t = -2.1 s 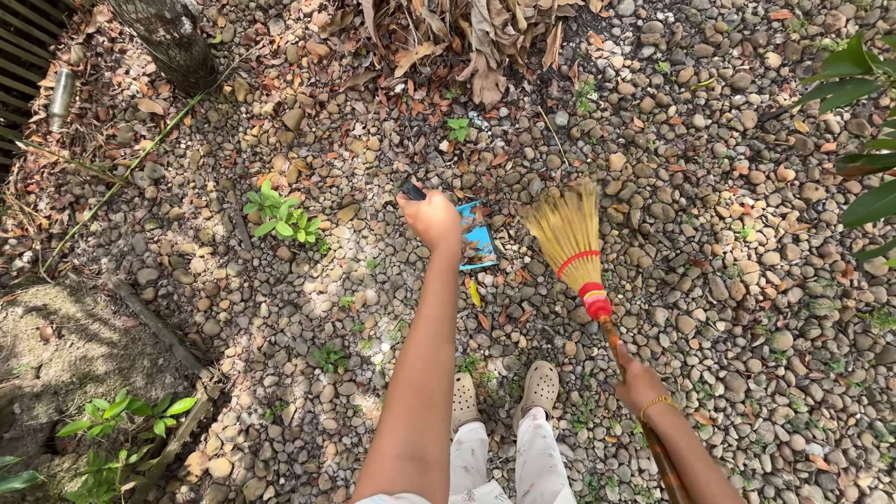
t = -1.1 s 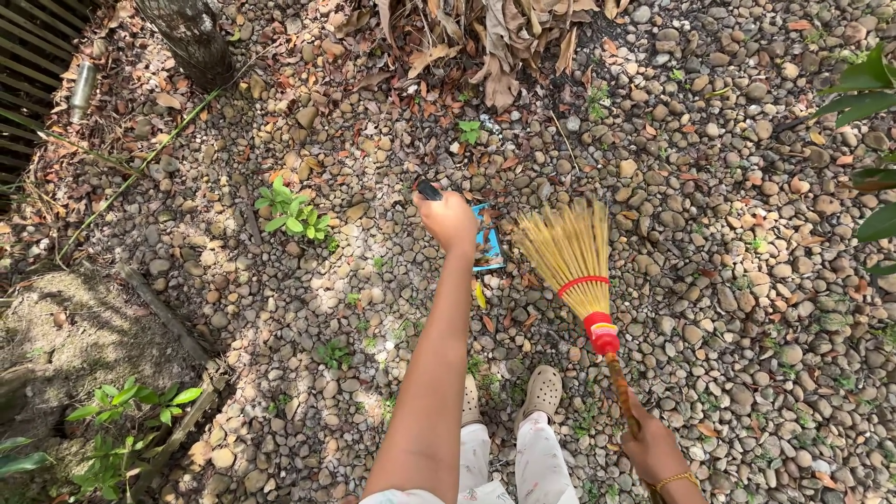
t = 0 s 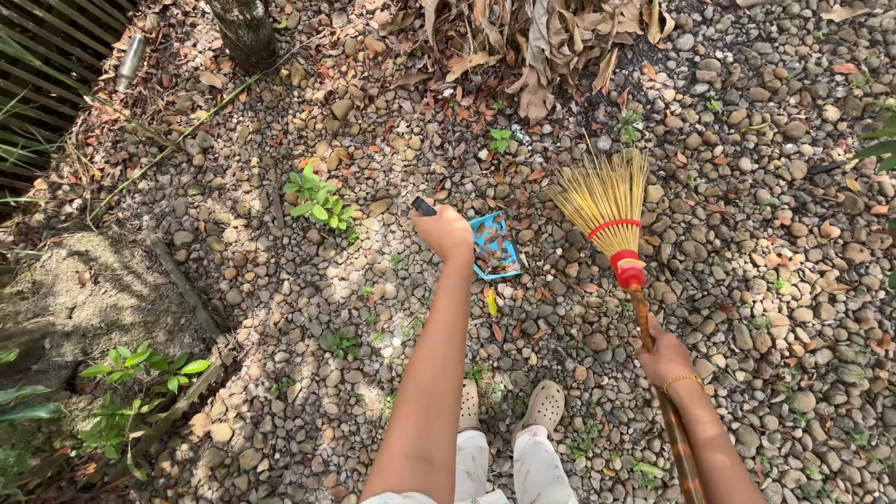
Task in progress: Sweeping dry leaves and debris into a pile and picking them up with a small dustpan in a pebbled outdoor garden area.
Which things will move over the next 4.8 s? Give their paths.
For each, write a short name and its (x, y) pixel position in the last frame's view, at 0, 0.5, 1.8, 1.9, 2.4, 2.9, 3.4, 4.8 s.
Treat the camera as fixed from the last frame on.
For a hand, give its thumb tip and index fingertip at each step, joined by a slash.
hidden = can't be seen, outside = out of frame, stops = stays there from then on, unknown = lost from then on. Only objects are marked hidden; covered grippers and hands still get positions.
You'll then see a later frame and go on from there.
straw broom with red collar: (627, 269) (594, 284) (601, 240) (603, 223) (611, 287) (615, 230) (613, 292) (620, 288)
left hand: (440, 205)/(432, 204) (433, 200)/(422, 201) (441, 204)/(425, 207) (438, 205)/(417, 210) (432, 208)/(425, 207) (432, 208)/(408, 210) (432, 210)/(419, 204) (439, 211)/(428, 209)
right hand: (638, 352)/(647, 318) (636, 362)/(630, 320) (640, 317)/(639, 278) (631, 298)/(634, 260) (674, 366)/(660, 325) (647, 304)/(647, 265) (677, 378)/(662, 333) (669, 365)/(656, 324)

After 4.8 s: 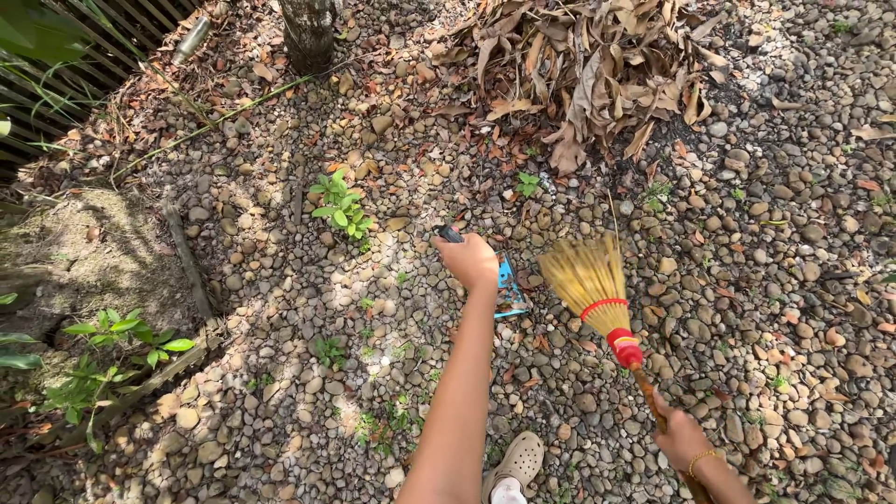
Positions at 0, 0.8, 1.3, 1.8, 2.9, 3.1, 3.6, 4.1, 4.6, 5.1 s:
straw broom with red collar: (624, 347) (624, 333) (660, 344) (588, 377) (627, 378) (618, 351) (581, 232) (569, 190) (664, 185) (825, 142)
blue long-handled dustpan: (508, 288) (506, 286) (503, 286) (498, 297) (495, 287) (496, 283) (505, 288) (525, 291) (573, 280) (647, 139)
left hand: (466, 237)/(455, 233) (464, 234)/(454, 231) (463, 233)/(446, 229) (466, 231)/(444, 231) (454, 233)/(443, 230) (457, 238)/(449, 238) (452, 246)/(463, 252) (474, 292)/(475, 295) (511, 328)/(511, 332) (593, 237)/(589, 247)
right hand: (661, 436)/(654, 391) (648, 418)/(652, 377) (687, 451)/(692, 405) (623, 482)/(621, 430) (662, 495)/(664, 448) (643, 450)/(652, 410) (605, 303)/(608, 267) (588, 265)/(594, 230) (691, 262)/(691, 225) (844, 237)/(848, 192)

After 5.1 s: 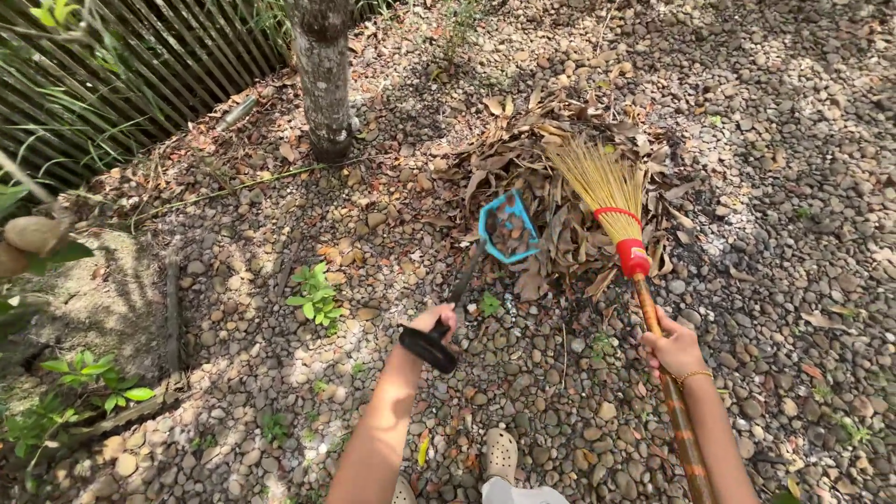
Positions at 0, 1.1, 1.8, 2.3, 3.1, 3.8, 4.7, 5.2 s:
straw broom with red collar: (633, 258) (664, 284) (584, 299) (518, 349) (512, 372) (495, 359) (556, 421) (504, 447)
blue long-handled dustpan: (505, 230) (550, 121) (397, 252) (367, 346) (377, 407) (356, 423) stops
left hand: (452, 305)/(448, 314) (505, 279)/(493, 253) (361, 415)/(360, 410) outside (373, 466)/(370, 475) (250, 399)/(299, 403) (321, 402)/(288, 386) (323, 399)/(289, 391)
right hand: (641, 340)/(652, 303) (676, 362)/(693, 327) (608, 376)/(615, 339) (547, 419)/(549, 385) (544, 433)/(542, 398) (532, 412)/(524, 384) (592, 498)/(587, 455) outside/(543, 494)

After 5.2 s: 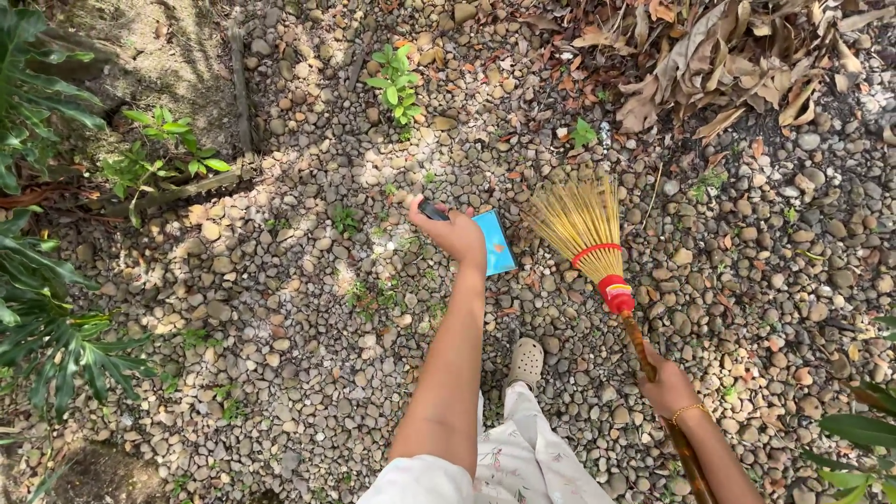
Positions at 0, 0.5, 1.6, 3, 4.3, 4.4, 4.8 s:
straw broom with red collar: (615, 294) (594, 300) (613, 285) (592, 295) (578, 294) (590, 300) (623, 232)
right hand: (641, 383)/(644, 342) (620, 376)/(622, 340) (654, 376)/(648, 331) (635, 380)/(627, 333) (613, 373)/(611, 331) (624, 386)/(625, 340) (647, 310)/(648, 270)

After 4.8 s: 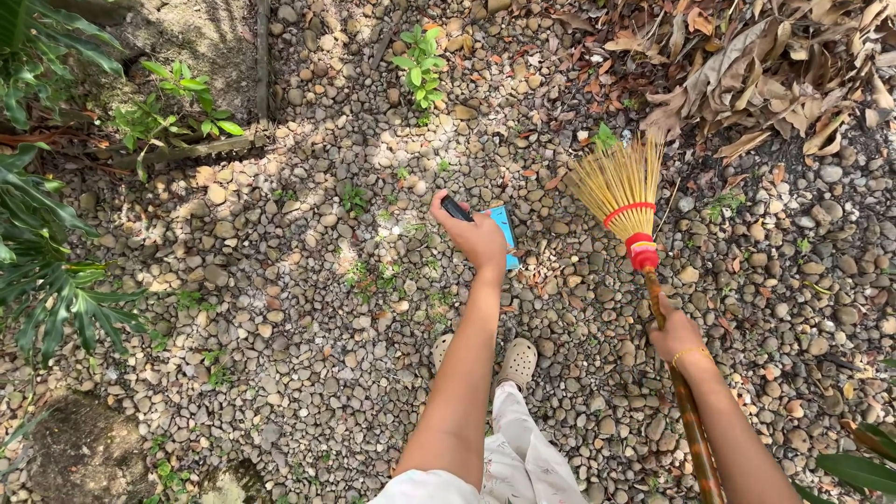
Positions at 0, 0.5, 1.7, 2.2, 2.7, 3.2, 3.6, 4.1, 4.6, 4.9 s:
straw broom with red collar: (641, 252) (625, 303) (587, 303) (647, 331) (595, 372) (640, 391) (599, 413) (615, 337) (650, 262) (635, 275)
left hand: (476, 213)/(445, 188) (476, 215)/(445, 190) (481, 211)/(444, 184) (464, 211)/(434, 182) (472, 213)/(446, 182) (472, 213)/(445, 184) (473, 213)/(447, 183) (471, 215)/(444, 189) (470, 201)/(463, 200) (444, 205)/(466, 218)
right hand: (656, 334)/(661, 294) (662, 400)/(663, 353) (613, 386)/(609, 348) (654, 428)/(668, 389) (588, 459)/(602, 422) (628, 497)/(649, 453) outside/(605, 466) (614, 438)/(631, 393) (640, 325)/(644, 318) (628, 338)/(636, 324)

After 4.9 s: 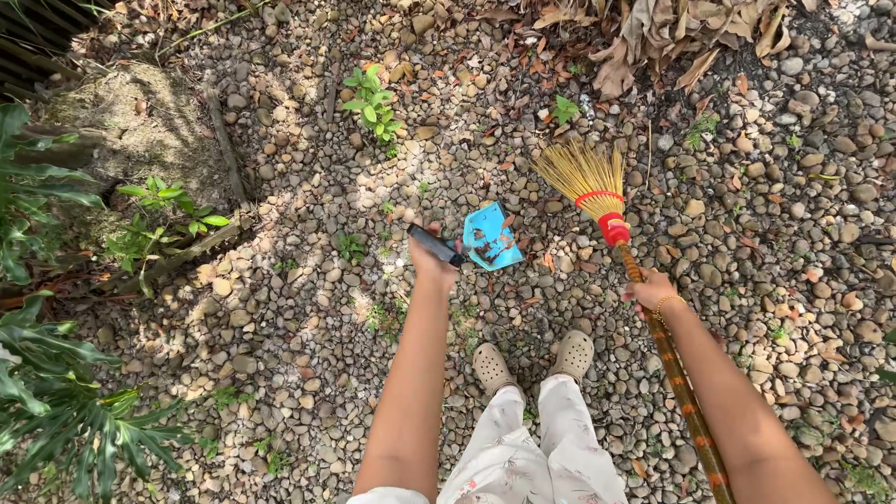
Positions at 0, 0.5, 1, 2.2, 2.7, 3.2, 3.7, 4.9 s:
straw broom with red collar: (613, 228) (615, 230) (632, 211) (619, 222) (614, 281) (603, 249) (628, 272) (669, 262)
blue long-handled dustpan: (489, 237) (489, 243) (493, 222) (490, 285) (486, 288) (484, 290) (486, 293) (468, 306)
left hand: (411, 220)/(436, 225) (441, 277)/(447, 279) (436, 314)/(440, 314) (440, 293)/(453, 283) (437, 294)/(452, 280) (436, 296)/(449, 296) (436, 297)/(450, 288) (411, 331)/(415, 333)
right hand: (627, 289)/(631, 273) (628, 292)/(641, 261) (660, 267)/(660, 237) (677, 290)/(660, 249) (710, 348)/(673, 307) (671, 307)/(644, 270) (729, 346)/(692, 301) (750, 342)/(722, 295)

